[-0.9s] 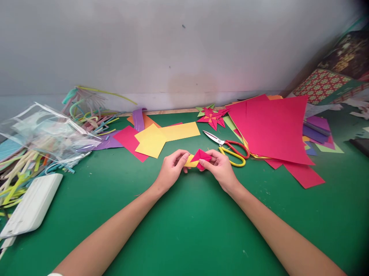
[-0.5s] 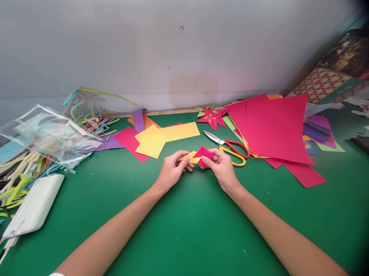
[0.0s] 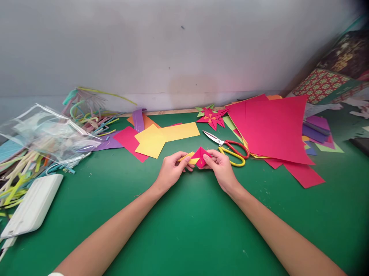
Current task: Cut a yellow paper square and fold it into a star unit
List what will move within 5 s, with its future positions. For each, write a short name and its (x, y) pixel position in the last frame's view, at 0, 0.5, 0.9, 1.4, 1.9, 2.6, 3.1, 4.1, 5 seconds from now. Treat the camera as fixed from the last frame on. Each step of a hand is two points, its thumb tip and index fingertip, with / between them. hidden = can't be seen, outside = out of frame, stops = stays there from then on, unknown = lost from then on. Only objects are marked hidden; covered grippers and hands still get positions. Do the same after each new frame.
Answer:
red and yellow folded paper star piece: (197, 158) (197, 160) (198, 163) (198, 164) (199, 167) (200, 162) (201, 162) (193, 156) (196, 154)
left hand: (192, 157)/(193, 159) (194, 163)/(194, 161) (192, 159)/(191, 163) (192, 160)/(191, 163) (193, 161)/(193, 166) (191, 158)/(187, 166) (189, 156)/(184, 164) (188, 155)/(187, 158) (183, 148)/(184, 151)
right hand: (203, 155)/(201, 155) (195, 164)/(196, 163) (195, 166)/(196, 168) (194, 166)/(195, 168) (194, 167)/(199, 173) (197, 162)/(199, 166) (197, 161)/(199, 164) (200, 157)/(198, 162) (208, 151)/(206, 154)

